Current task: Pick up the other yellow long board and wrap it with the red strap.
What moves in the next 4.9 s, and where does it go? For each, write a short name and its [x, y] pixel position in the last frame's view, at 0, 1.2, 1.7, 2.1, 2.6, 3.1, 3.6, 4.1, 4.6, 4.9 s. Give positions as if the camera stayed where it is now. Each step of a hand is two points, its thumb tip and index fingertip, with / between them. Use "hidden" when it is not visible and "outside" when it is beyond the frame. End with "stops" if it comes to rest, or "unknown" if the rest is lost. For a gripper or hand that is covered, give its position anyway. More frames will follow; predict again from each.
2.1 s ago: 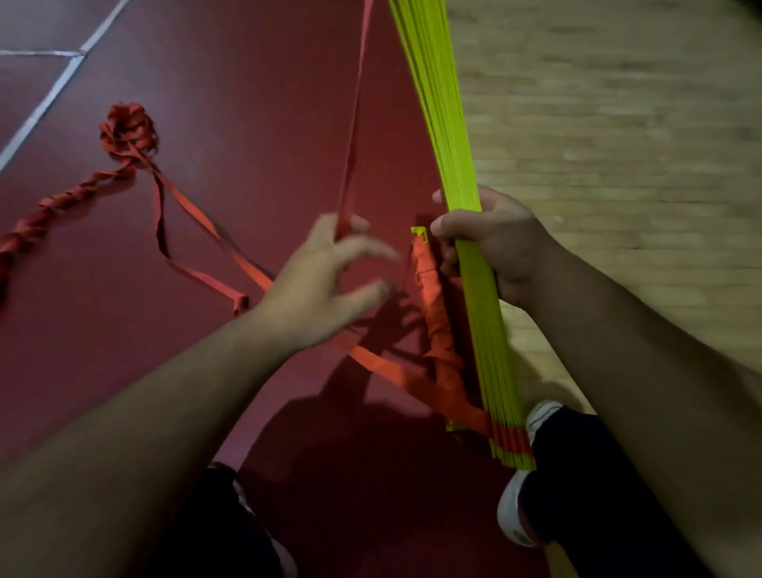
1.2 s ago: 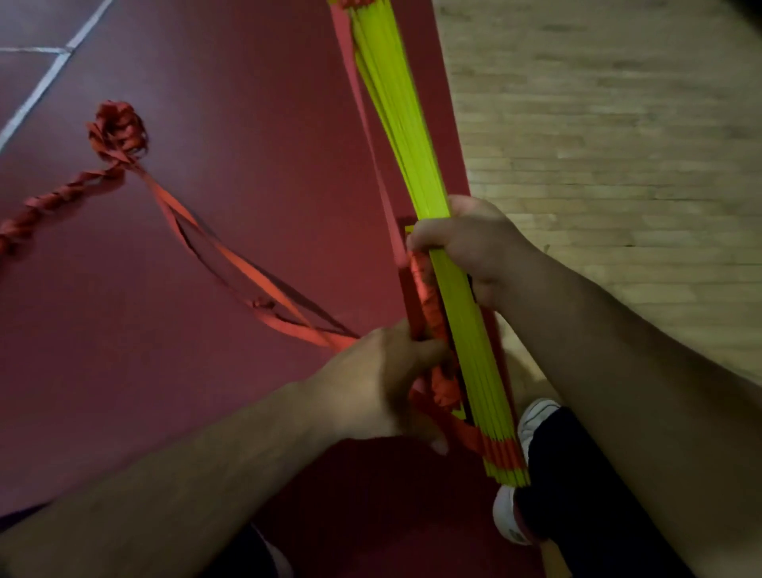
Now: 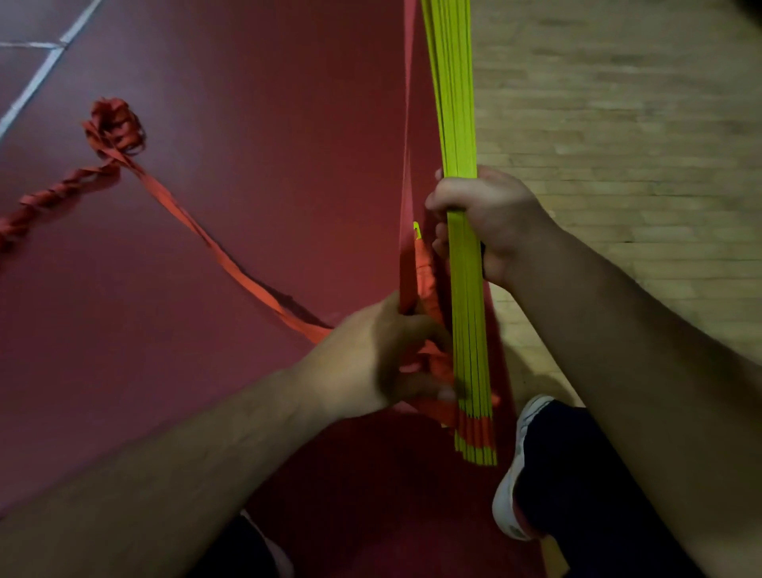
stack of long yellow slats: [463, 214] [464, 212] [472, 220] [483, 214] [476, 226] [485, 222] [470, 212] [469, 212] [455, 228] [453, 210]
long red strap: [327, 336] [335, 340] [305, 304] [288, 327] [280, 334] [297, 329] [316, 325] [303, 317] [304, 346] [303, 317]
left hand: [455, 394]/[451, 349] [373, 319]/[352, 338] [322, 254]/[287, 215] [311, 304]/[313, 309] [295, 253]/[296, 325] [306, 267]/[300, 342] [314, 323]/[314, 313] [317, 274]/[295, 328] [295, 349]/[300, 360] [307, 319]/[300, 336]
right hand: [423, 203]/[431, 186] [431, 226]/[432, 203] [439, 217]/[443, 196] [446, 214]/[450, 191] [446, 233]/[451, 216] [454, 223]/[460, 206] [430, 189]/[436, 196] [466, 139]/[426, 200] [433, 174]/[421, 217] [439, 168]/[425, 206]

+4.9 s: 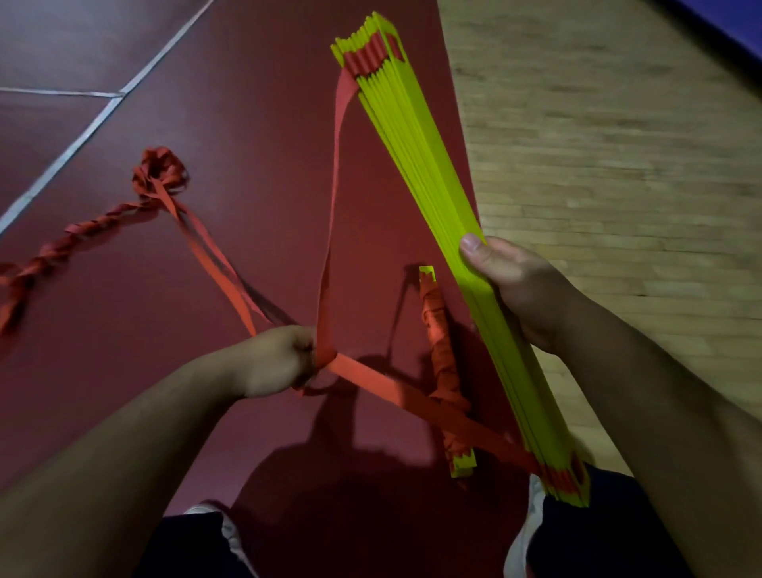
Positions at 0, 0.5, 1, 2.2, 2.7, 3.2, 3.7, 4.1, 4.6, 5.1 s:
stack of long yellow slats: [474, 268] [483, 268] [481, 288] [489, 287] [493, 252] [473, 282] [468, 299] [461, 296] [454, 289] [445, 281]
long red strap: [326, 358] [332, 354] [328, 347] [311, 317] [319, 308] [334, 307] [344, 327] [348, 341] [356, 319] [360, 323]
left hand: [331, 360]/[322, 375] [343, 336]/[322, 361] [337, 315]/[333, 346] [316, 270]/[304, 327] [326, 263]/[309, 313] [344, 283]/[335, 325] [357, 311]/[335, 344] [362, 326]/[337, 353] [369, 318]/[349, 339] [367, 322]/[355, 342]
right hand: [464, 233]/[448, 262] [471, 225]/[452, 251] [450, 258]/[448, 263] [453, 272]/[471, 248] [468, 242]/[484, 217] [447, 247]/[449, 247] [424, 245]/[440, 257] [433, 296]/[442, 270] [441, 259]/[431, 261] [425, 253]/[425, 249]

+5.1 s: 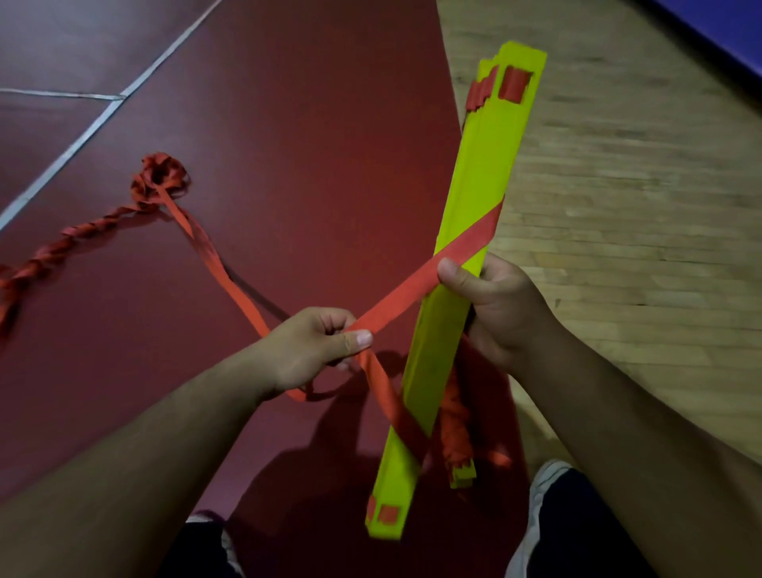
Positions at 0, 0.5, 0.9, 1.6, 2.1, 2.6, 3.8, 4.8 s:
stack of long yellow slats: [450, 292] [461, 312] [459, 317] [454, 346] [461, 351] [456, 348] [487, 329] [493, 326]
long red strap: [363, 334] [391, 362] [382, 369] [405, 389] [405, 398] [402, 420] [409, 392] [403, 413]
left hand: [370, 333]/[358, 353] [397, 362]/[380, 371] [418, 331]/[415, 345] [444, 369]/[411, 371] [447, 363]/[413, 386] [451, 405]/[413, 396] [415, 396]/[398, 379] [399, 413]/[366, 426]
right hand: [430, 264]/[430, 259] [416, 271]/[443, 260] [462, 254]/[436, 230] [452, 241]/[464, 247] [486, 237]/[485, 228] [455, 230]/[477, 239] [495, 235]/[505, 234] [496, 247]/[501, 240]

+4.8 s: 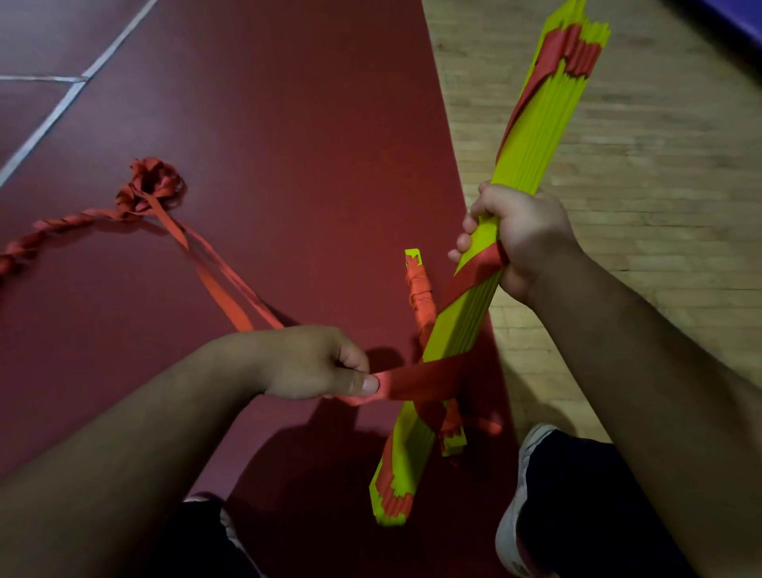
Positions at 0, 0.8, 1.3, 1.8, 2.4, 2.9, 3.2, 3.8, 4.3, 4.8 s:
stack of long yellow slats: [470, 292] [473, 289] [447, 292] [454, 230] [423, 214] [362, 254] [391, 230] [385, 238] [358, 267] [367, 273]
long red strap: [383, 384] [372, 371] [385, 321] [367, 291] [330, 247] [318, 246] [318, 222] [300, 236] [297, 249] [314, 243]
left hand: [379, 383]/[347, 398] [367, 362]/[323, 358] [382, 316]/[397, 322] [392, 308]/[375, 335] [312, 210]/[323, 264] [298, 214]/[287, 264] [318, 221]/[322, 240] [320, 243]/[296, 261] [288, 196]/[269, 269] [307, 206]/[284, 256]
right hand: [471, 212]/[474, 203] [493, 179]/[464, 168] [549, 162]/[529, 165] [590, 164]/[575, 173] [528, 172]/[497, 157] [385, 320]/[400, 241] [421, 294]/[442, 272] [414, 297]/[433, 276] [382, 316]/[397, 279] [401, 332]/[397, 314]

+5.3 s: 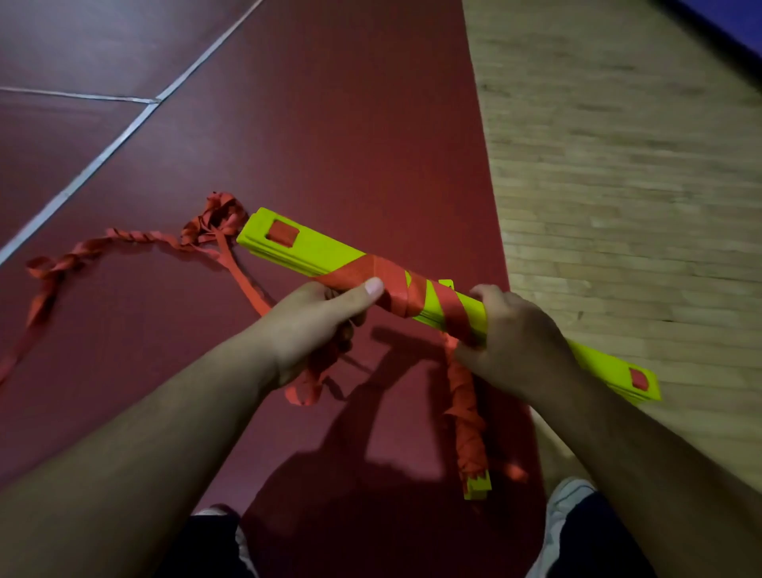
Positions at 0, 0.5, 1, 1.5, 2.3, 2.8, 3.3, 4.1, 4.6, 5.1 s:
stack of long yellow slats: [441, 306] [431, 339] [422, 317] [415, 320] [423, 311] [420, 319] [424, 311] [421, 322] [447, 317] [452, 314]
long red strap: [363, 280] [367, 292] [370, 292] [371, 298] [372, 292] [372, 290] [373, 279] [365, 284] [357, 279] [360, 270]
left hand: [384, 279]/[358, 320] [380, 277]/[359, 332] [379, 298]/[360, 328] [372, 271]/[353, 307] [370, 276]/[346, 314] [366, 269]/[351, 321] [366, 278]/[356, 302] [374, 289]/[393, 282] [354, 297]/[343, 291] [362, 286]/[345, 303]
right hand: [453, 346]/[470, 290] [441, 398]/[438, 369] [425, 371]/[434, 328] [436, 369]/[430, 333] [441, 345]/[457, 322] [428, 371]/[442, 336] [433, 357]/[437, 335] [421, 376]/[421, 331] [448, 388]/[441, 351] [449, 381]/[442, 343]

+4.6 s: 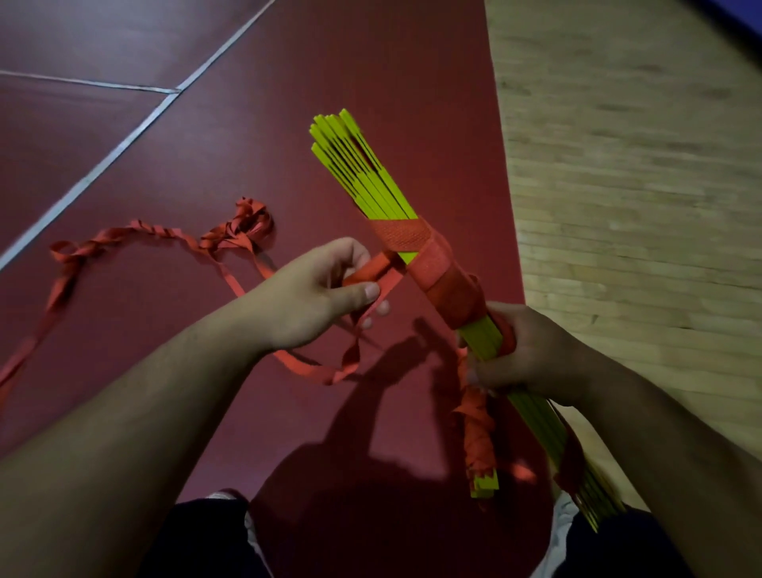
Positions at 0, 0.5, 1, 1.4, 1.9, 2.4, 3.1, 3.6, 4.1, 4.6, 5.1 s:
stack of long yellow slats: [467, 312] [472, 310] [475, 311] [477, 310] [473, 315] [480, 298] [487, 305] [468, 320] [461, 318] [460, 315] [456, 309]
long red strap: [379, 272] [384, 262] [383, 261] [379, 261] [374, 293] [378, 302] [386, 285] [384, 281] [389, 294] [386, 293] [396, 289]
left hand: [375, 290]/[364, 282] [386, 278]/[367, 295] [378, 274]/[389, 259] [385, 278]/[383, 251] [351, 315]/[383, 316] [356, 341]/[386, 322] [372, 299]/[400, 305] [382, 285]/[390, 298] [381, 303]/[395, 321] [408, 303]/[404, 329] [403, 278]/[383, 311]
right hand: [466, 383]/[459, 347] [467, 377]/[461, 338] [471, 375]/[462, 341] [474, 377]/[456, 342] [471, 388]/[456, 348] [471, 364]/[464, 328] [477, 364]/[470, 330] [470, 371]/[466, 339] [476, 373]/[475, 346] [475, 367]/[481, 343] [466, 344]/[478, 312]

